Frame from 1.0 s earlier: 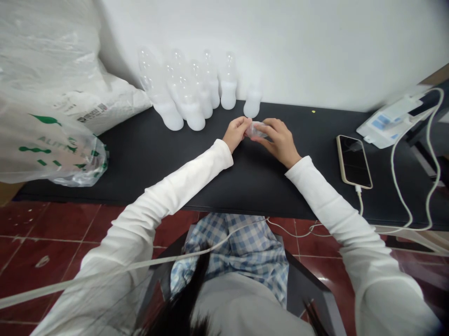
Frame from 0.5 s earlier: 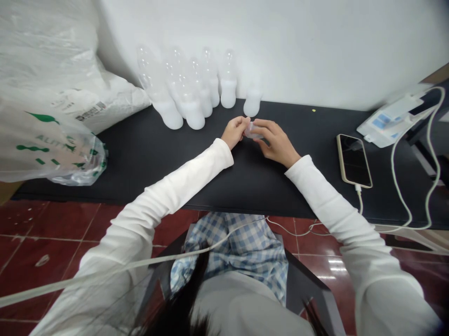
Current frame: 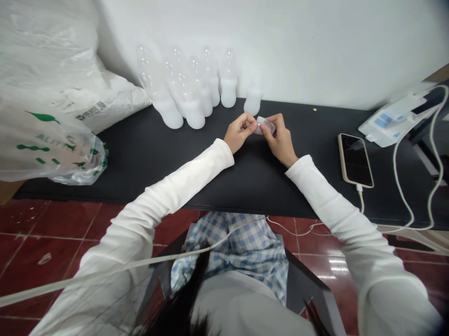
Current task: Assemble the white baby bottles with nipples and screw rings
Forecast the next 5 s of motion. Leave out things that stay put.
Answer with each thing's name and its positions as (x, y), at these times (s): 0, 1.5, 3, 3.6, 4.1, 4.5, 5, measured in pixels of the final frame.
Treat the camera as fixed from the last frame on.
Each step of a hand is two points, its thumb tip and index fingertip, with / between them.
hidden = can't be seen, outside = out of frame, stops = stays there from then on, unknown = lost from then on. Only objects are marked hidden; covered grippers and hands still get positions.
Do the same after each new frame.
clear dome bottle cap: (267, 127) (258, 128) (268, 121) (260, 127) (270, 125) (264, 127) (257, 131)
translucent screw ring: (259, 125) (248, 126) (258, 120) (249, 126) (261, 125) (252, 126) (247, 130)
left hand: (262, 120)/(252, 128) (254, 113)/(245, 126) (259, 115)/(254, 121) (252, 116)/(250, 126) (262, 122)/(258, 126) (259, 114)/(249, 128) (254, 115)/(247, 127)
right hand: (260, 127)/(261, 120) (260, 135)/(248, 132) (258, 129)/(262, 114) (261, 135)/(250, 129) (265, 123)/(264, 119) (255, 133)/(258, 121) (257, 138)/(247, 134)

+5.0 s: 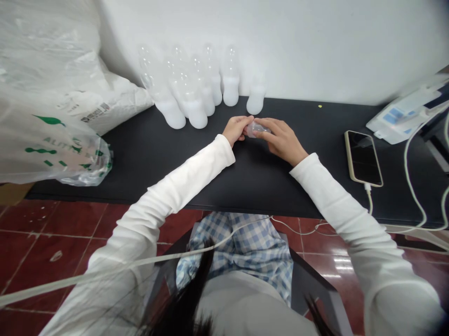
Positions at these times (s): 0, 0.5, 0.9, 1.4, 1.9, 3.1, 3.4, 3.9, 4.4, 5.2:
clear dome bottle cap: (260, 130) (275, 125) (267, 127) (263, 126) (267, 127) (266, 127) (263, 128) (271, 125) (261, 128) (278, 129)
translucent screw ring: (250, 129) (265, 124) (257, 126) (253, 126) (257, 125) (258, 125) (253, 126) (263, 123) (251, 128) (271, 129)
left hand: (257, 113)/(250, 126) (266, 121)/(260, 123) (257, 121)/(253, 126) (256, 117)/(252, 126) (261, 120)/(254, 126) (259, 118)/(253, 125) (254, 117)/(251, 125) (264, 120)/(257, 126) (256, 118)/(249, 124) (271, 141)/(268, 137)
right hand: (260, 136)/(250, 133) (264, 128)/(268, 116) (258, 135)/(259, 122) (259, 137)/(255, 127) (258, 135)/(259, 119) (262, 133)/(255, 125) (264, 134)/(251, 132) (260, 131)/(263, 118) (261, 137)/(252, 136) (288, 113)/(271, 126)

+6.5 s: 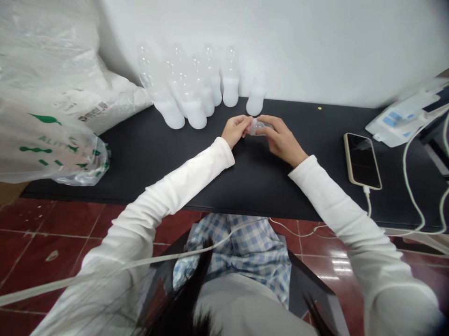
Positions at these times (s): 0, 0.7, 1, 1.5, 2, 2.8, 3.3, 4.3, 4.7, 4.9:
clear dome bottle cap: (261, 127) (271, 122) (298, 114) (304, 118) (310, 122) (310, 122) (310, 122) hidden hidden (295, 125)
translucent screw ring: (252, 126) (246, 124) (249, 126) (253, 125) (258, 126) (248, 125) (256, 129) (257, 129) stops
clear silicone nipple: hidden (253, 124) (257, 125) (261, 125) (266, 126) (273, 123) (268, 130) stops
white baby bottle body: (256, 99) (256, 99) (256, 99) (256, 99) (256, 99) (256, 99) (256, 99) (286, 90) stops
left hand: (258, 112)/(250, 127) (245, 115)/(244, 125) (246, 117)/(245, 125) (251, 119)/(250, 125) (266, 125)/(255, 119) (254, 111)/(246, 121) (256, 135)/(253, 127) (257, 137)/(268, 132) (260, 136)/(267, 131) (267, 136)/(264, 127)
right hand: (262, 134)/(253, 132) (272, 128)/(260, 124) (291, 118)/(305, 99) (280, 118)/(281, 114) (262, 130)/(267, 127) (273, 129)/(268, 124) (269, 132)/(264, 121) (283, 88)/(292, 70) (297, 105)/(309, 95) (290, 121)/(293, 117)

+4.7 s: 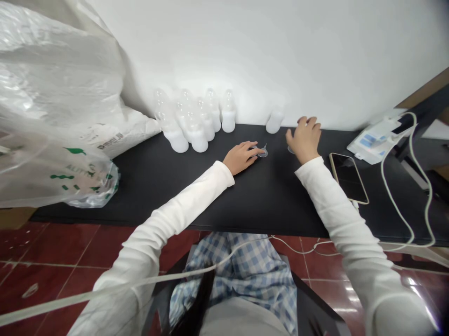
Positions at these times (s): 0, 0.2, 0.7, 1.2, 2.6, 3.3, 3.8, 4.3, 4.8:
clear dome bottle cap: hidden (286, 146) (274, 148) hidden hidden (277, 150) stops
white baby bottle body: (229, 119) (229, 119) (229, 119) (228, 118) (246, 140) (244, 124) (256, 119) (267, 118) (266, 119)
clear dome bottle cap: (229, 98) (229, 98) (229, 98) (228, 97) (276, 143) (297, 134) (298, 134) (297, 134) (294, 137)
translucent screw ring: hidden hidden hidden hidden (264, 140) (286, 129) (287, 134) (287, 133) (282, 137)
left hand: (255, 156)/(262, 152) (261, 156)/(259, 148) (256, 149)/(257, 143) (238, 130)/(224, 118) (233, 124)/(238, 135) (232, 120)/(232, 126) (257, 131)/(253, 113) (264, 125)/(260, 116) (260, 150)/(259, 145)
right hand: (286, 130)/(295, 121) (281, 142)/(284, 139) (270, 139)/(270, 138) (260, 146)/(262, 143) (269, 144)/(260, 144) (283, 135)/(283, 127) (289, 132)/(294, 126) (288, 131)/(294, 127) (286, 134)/(287, 128)

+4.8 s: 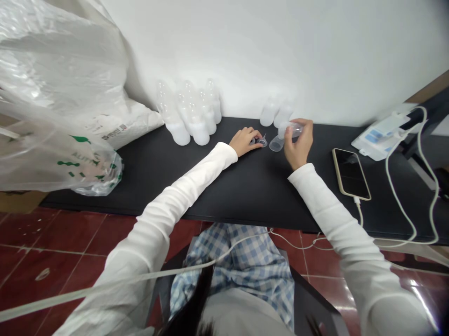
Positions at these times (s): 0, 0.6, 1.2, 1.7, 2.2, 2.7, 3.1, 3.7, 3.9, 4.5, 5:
translucent screw ring: (253, 140) (248, 140) (241, 141) stops
clear dome bottle cap: (295, 130) (278, 139) (272, 141) (261, 144) (266, 141) (259, 144) (255, 148) (263, 143) (262, 140) (278, 139) (287, 142)
translucent screw ring: (284, 131) (269, 137) (261, 141) (251, 143) (257, 139) (249, 142) (247, 146) (251, 141) (239, 142) (234, 140) (240, 139)
left hand: (261, 145)/(261, 140) (254, 141)/(250, 136) (262, 139)/(255, 147) (252, 131)/(245, 144) (259, 135)/(252, 144) (254, 127)/(243, 143) (253, 131)/(242, 145) (255, 131)/(246, 144) (243, 124)/(232, 141) (233, 124)/(227, 139) (244, 124)/(236, 140)
right hand: (288, 128)/(290, 122) (269, 137)/(273, 129) (265, 134)/(268, 141) (253, 151)/(252, 143) (256, 147)/(260, 133) (258, 149)/(248, 148) (253, 156)/(253, 161) (254, 150)/(255, 135) (265, 145)/(250, 143) (272, 141)/(278, 131) (279, 136)/(285, 124)

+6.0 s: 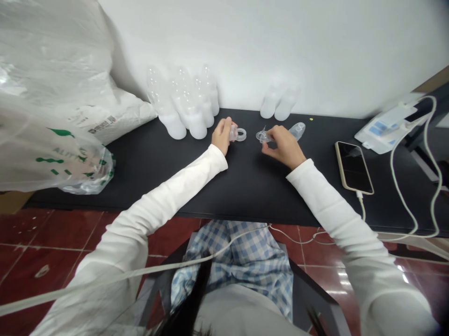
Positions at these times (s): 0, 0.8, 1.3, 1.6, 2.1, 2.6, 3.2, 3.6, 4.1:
clear silicone nipple: (266, 137) (257, 144) (258, 141) (258, 142) (258, 142) hidden hidden hidden hidden
white baby bottle with clear cap: (194, 118) (194, 118) (194, 118) (195, 115) (213, 115) (261, 136) (251, 137) (251, 140) (252, 136)
left hand: (232, 113)/(234, 129) (241, 136)/(237, 125) (235, 135)/(233, 118) (207, 130)/(181, 114) (220, 127)/(205, 112) (248, 146)/(254, 132) (244, 135)/(244, 131) (241, 131)/(243, 134) (240, 132)/(241, 128)
right hand: (264, 142)/(262, 140) (259, 145)/(253, 140) (260, 143)/(255, 137) (266, 136)/(262, 129) (263, 136)/(260, 128) (284, 122)/(280, 137) (262, 140)/(261, 133) (262, 142)/(258, 135) (265, 138)/(264, 128)

